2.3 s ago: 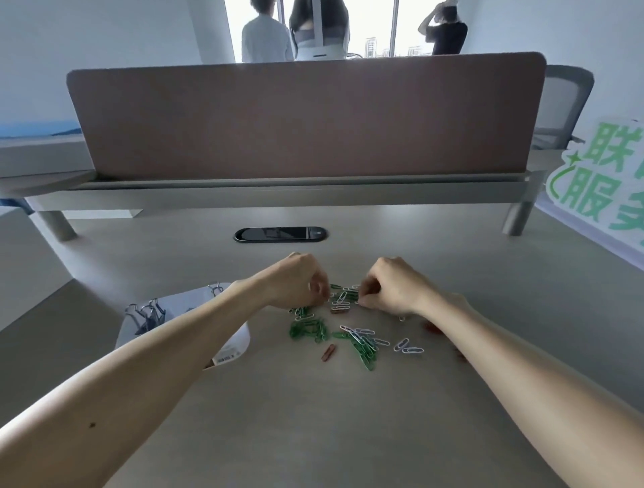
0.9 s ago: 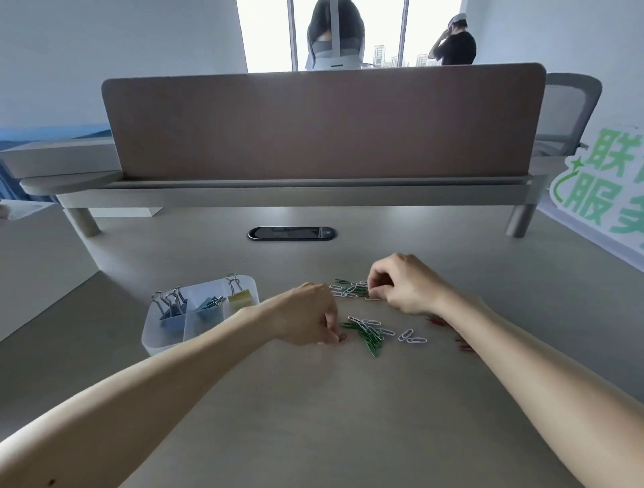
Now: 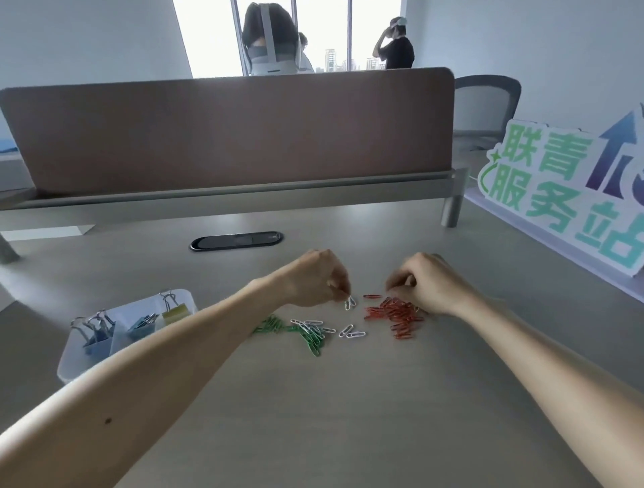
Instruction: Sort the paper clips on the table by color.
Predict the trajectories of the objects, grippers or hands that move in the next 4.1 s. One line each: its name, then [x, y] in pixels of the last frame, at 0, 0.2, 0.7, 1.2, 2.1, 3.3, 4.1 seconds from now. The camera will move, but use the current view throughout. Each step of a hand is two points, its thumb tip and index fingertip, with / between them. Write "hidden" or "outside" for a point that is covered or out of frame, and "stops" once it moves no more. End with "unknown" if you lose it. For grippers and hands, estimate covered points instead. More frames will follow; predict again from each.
left hand: [346, 296]/[348, 296] [295, 307]/[299, 304] [288, 312]/[296, 319] [291, 314]/[300, 315] [299, 304]/[296, 311] [262, 288]/[260, 288] [257, 292]/[257, 292]
right hand: [393, 290]/[387, 290] [341, 312]/[345, 306] [304, 312]/[307, 316] [304, 309]/[304, 313] [353, 269]/[353, 275] [395, 326]/[393, 325] [342, 302]/[342, 298]

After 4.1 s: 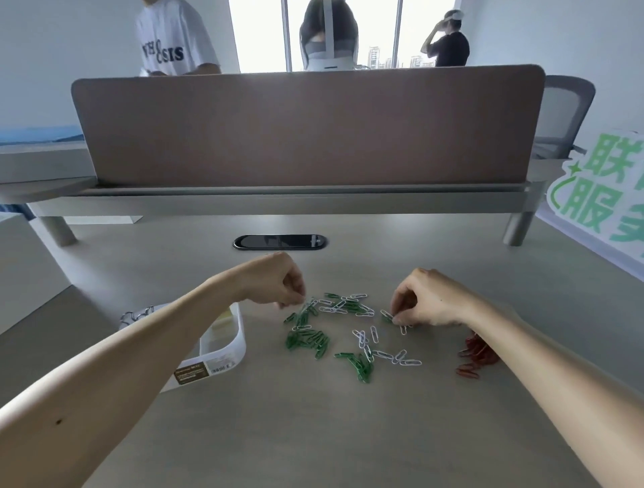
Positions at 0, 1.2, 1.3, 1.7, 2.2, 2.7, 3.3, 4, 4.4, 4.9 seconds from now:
left hand: [303, 302]/[303, 302] [288, 307]/[293, 313] [286, 325]/[289, 327] [316, 302]/[310, 301] [288, 332]/[290, 332] [334, 305]/[335, 303] [328, 286]/[332, 294] [362, 316]/[356, 311] [381, 308]/[382, 301] [328, 313]/[323, 325]
right hand: [394, 322]/[394, 318] [325, 319]/[326, 314] [317, 317]/[316, 317] [349, 303]/[346, 304] [324, 310]/[321, 308] [342, 301]/[336, 302] [348, 301]/[346, 305] [388, 330]/[392, 324] [396, 305]/[396, 306] [394, 328]/[396, 323]

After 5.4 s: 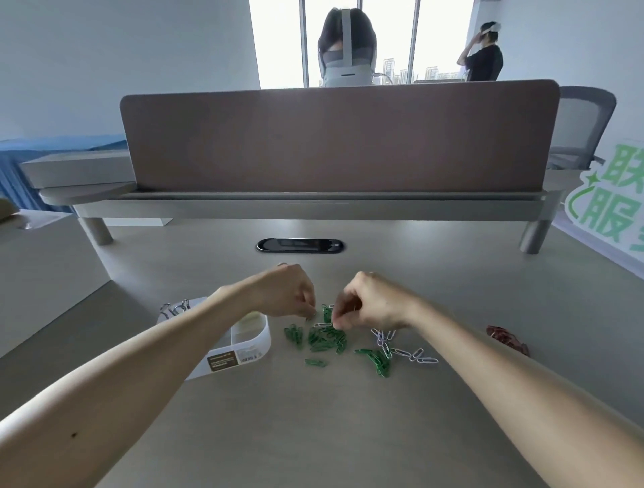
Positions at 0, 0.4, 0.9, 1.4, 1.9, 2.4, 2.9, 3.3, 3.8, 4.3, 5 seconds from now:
bunch of green paper clips: [326, 338] [326, 338] [326, 338] [326, 338] [326, 338] [326, 338] [332, 339] [336, 340] [333, 344] [303, 342] [324, 335]
left hand: [318, 313]/[315, 313] [321, 315]/[317, 319] [334, 311]/[329, 306] [314, 315]/[314, 311] [394, 339]/[368, 328] [375, 334]/[371, 339] [348, 339]/[345, 343] [330, 329]/[319, 304] [328, 339]/[325, 311] [375, 349]/[393, 334] [366, 354]/[384, 336]
right hand: [336, 325]/[333, 321] [360, 294]/[363, 298] [353, 299]/[350, 298] [350, 295]/[348, 298] [384, 325]/[389, 326] [396, 328]/[400, 331] [375, 343]/[377, 340] [384, 336]/[390, 336] [366, 335]/[376, 323] [409, 341]/[424, 332] [409, 336]/[423, 331]

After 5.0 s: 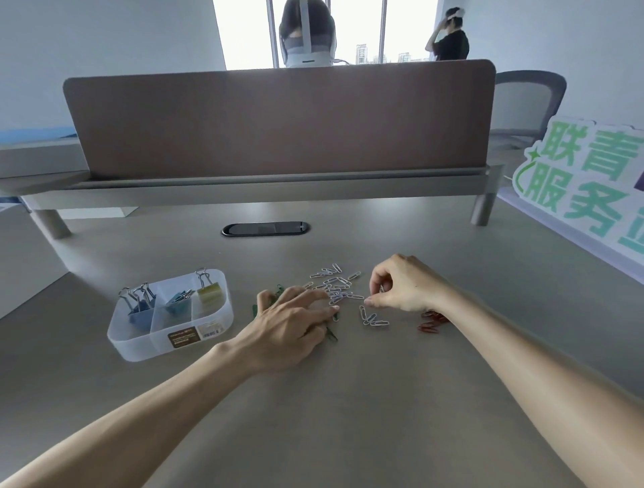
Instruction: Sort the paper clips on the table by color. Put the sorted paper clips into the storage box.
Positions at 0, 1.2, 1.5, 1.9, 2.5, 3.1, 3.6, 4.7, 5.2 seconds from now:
clear plastic storage box: [170, 313] [170, 313] [170, 313] [170, 313] [170, 313] [170, 313] [173, 315] [193, 332] [181, 337]
bunch of green paper clips: [277, 302] [291, 313] [292, 313] [295, 316] [293, 333] [289, 340] [285, 345] [233, 359] [174, 414]
left hand: [323, 321]/[341, 305] [286, 299]/[293, 286] [287, 309]/[291, 286] [290, 307]/[294, 282] [307, 341]/[304, 306] [294, 343]/[302, 311] [125, 314]/[129, 310] [140, 320]/[165, 300] [139, 321]/[166, 299]
right hand: [364, 302]/[375, 297] [352, 297]/[355, 296] [349, 307]/[342, 313] [342, 328]/[335, 326] [322, 319]/[321, 312] [315, 326]/[293, 323] [211, 294]/[224, 313] [273, 352]/[273, 332] [293, 334]/[287, 331]

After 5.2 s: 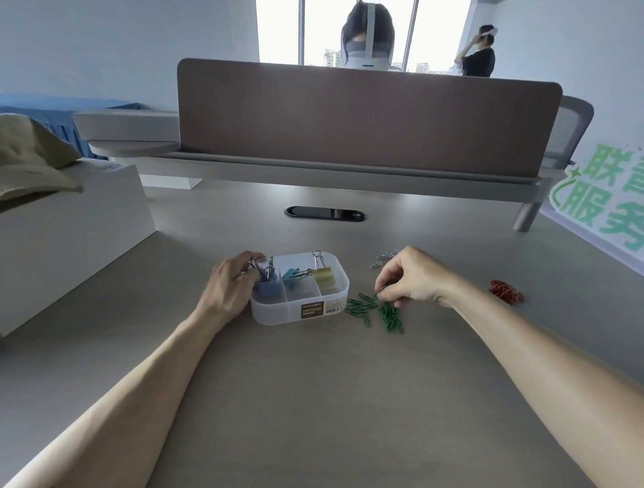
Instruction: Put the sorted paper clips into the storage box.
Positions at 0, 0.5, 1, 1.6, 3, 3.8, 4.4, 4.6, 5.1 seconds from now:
bunch of green paper clips: [380, 312] [380, 312] [380, 312] [380, 312] [380, 312] [380, 312] [407, 341] stops
right hand: [381, 299]/[379, 295] [323, 276]/[321, 270] [328, 292]/[318, 282] [335, 307]/[339, 296] [390, 308]/[388, 300] [333, 263]/[333, 268] [388, 339]/[379, 317] [403, 360]/[380, 322] [391, 336]/[392, 332]

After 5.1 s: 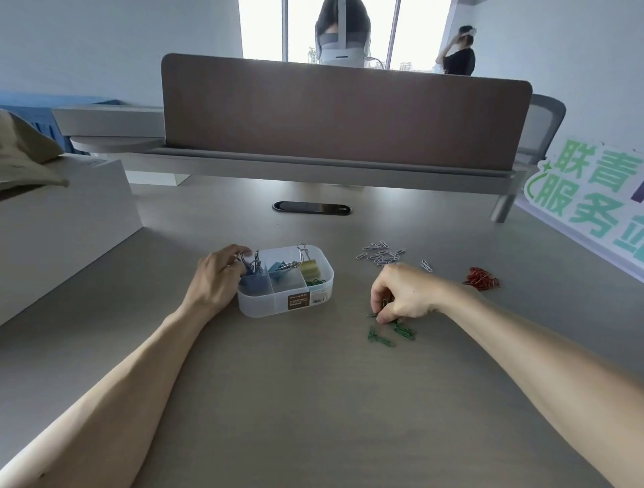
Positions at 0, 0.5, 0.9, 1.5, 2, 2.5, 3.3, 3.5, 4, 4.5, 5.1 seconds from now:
bunch of green paper clips: [387, 320] [330, 254] [314, 281] [318, 286] stops
small bunch of green paper clips: [404, 330] [404, 330] [404, 330] [398, 326] [383, 325] [384, 326] [378, 309] [345, 265] [316, 283] hidden hidden
right hand: [377, 320]/[378, 316] [327, 259]/[330, 256] [312, 278]/[305, 273] [405, 339]/[392, 319] [379, 330]/[383, 323] [383, 329]/[390, 326] [380, 311]/[383, 312] [342, 269]/[349, 270] [322, 278]/[312, 278] [378, 339]/[383, 335] [338, 314]/[337, 310]

